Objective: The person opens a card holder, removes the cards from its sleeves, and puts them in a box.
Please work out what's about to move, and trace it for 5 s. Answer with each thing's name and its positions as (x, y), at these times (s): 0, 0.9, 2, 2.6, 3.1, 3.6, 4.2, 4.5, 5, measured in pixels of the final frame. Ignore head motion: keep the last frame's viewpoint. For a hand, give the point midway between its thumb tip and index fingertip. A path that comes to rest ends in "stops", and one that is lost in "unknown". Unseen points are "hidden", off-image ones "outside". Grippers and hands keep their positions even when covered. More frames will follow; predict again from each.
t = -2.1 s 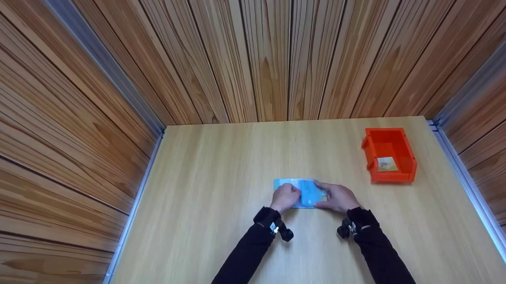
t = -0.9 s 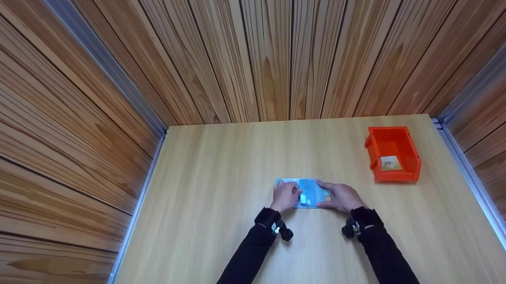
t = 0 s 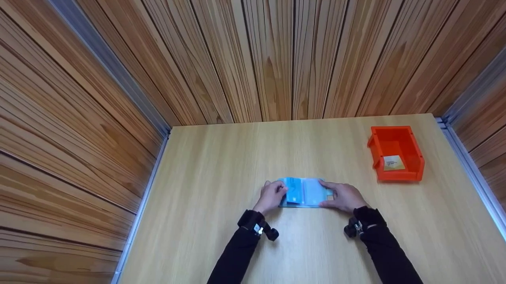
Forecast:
blue card: (293, 190) (302, 177) (310, 174) (332, 162) (382, 147) (403, 151) (396, 161) stops
left hand: (290, 191) (298, 179) (305, 177) (295, 190) stops
right hand: (323, 193) (329, 183) (322, 177) (344, 166) (393, 152) (411, 155) (405, 164) (403, 169) (405, 173)

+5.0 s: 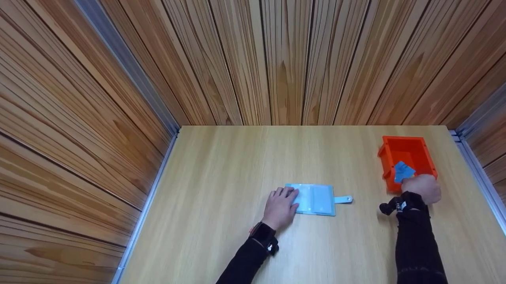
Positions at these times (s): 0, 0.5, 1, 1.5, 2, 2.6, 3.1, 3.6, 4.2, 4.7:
left hand: (302, 197) (302, 197) (302, 196) (302, 197) (302, 197) (302, 197) (302, 197) (296, 188) (300, 191) (301, 194)
right hand: (416, 185) (416, 174) (361, 163) (327, 199) (328, 200) (327, 201) (327, 200) (318, 192) (304, 200) (315, 196)

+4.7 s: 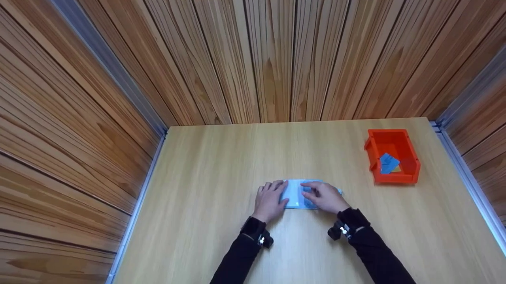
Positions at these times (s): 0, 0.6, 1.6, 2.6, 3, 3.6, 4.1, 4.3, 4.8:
left hand: (292, 190) (292, 190) (304, 193) (302, 194) (303, 192) (308, 194) (308, 194) (308, 194) (298, 192)
right hand: (305, 191) (322, 195) stops

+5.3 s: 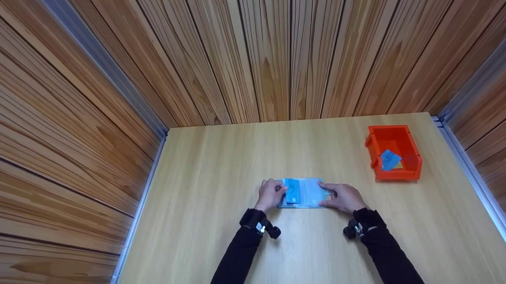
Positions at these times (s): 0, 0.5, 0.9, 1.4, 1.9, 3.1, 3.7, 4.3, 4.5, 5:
blue card: (293, 191) (292, 189) (295, 179) (298, 178) (299, 179) (323, 165) (374, 146) (400, 149) (395, 152) (390, 158)
left hand: (289, 191) (289, 187) (291, 179) (293, 178) (294, 179) (291, 187) stops
right hand: (323, 194) (323, 194) (323, 194) (324, 190) (316, 181) (333, 168) (380, 152) (406, 156) (403, 160) (400, 166)

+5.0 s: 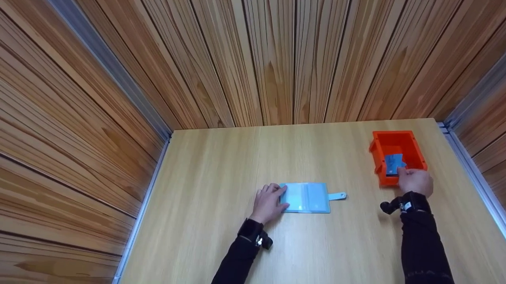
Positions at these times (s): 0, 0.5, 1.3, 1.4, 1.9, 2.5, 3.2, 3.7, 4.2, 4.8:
right hand: (404, 173) (404, 177) (383, 157) (370, 161) (330, 189) (326, 199) (325, 197) (322, 202) (323, 202) (308, 198)

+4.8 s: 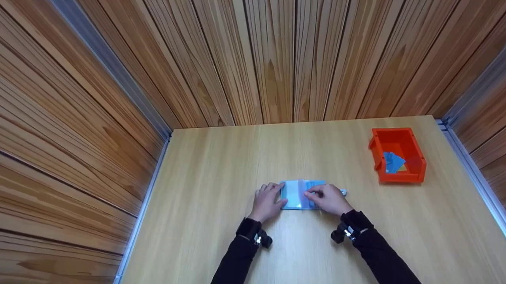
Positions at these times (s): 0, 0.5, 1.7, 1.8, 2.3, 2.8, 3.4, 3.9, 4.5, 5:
blue card: (316, 185) (316, 185) (316, 185) (316, 185) (316, 185) (316, 185) (315, 194) (298, 191) (293, 190) (294, 188)
left hand: (289, 191) (293, 190) (293, 193) (293, 192) (307, 194) (309, 197) (311, 196) (294, 194) (289, 192) (290, 191)
right hand: (309, 195) (306, 197) (327, 196) stops

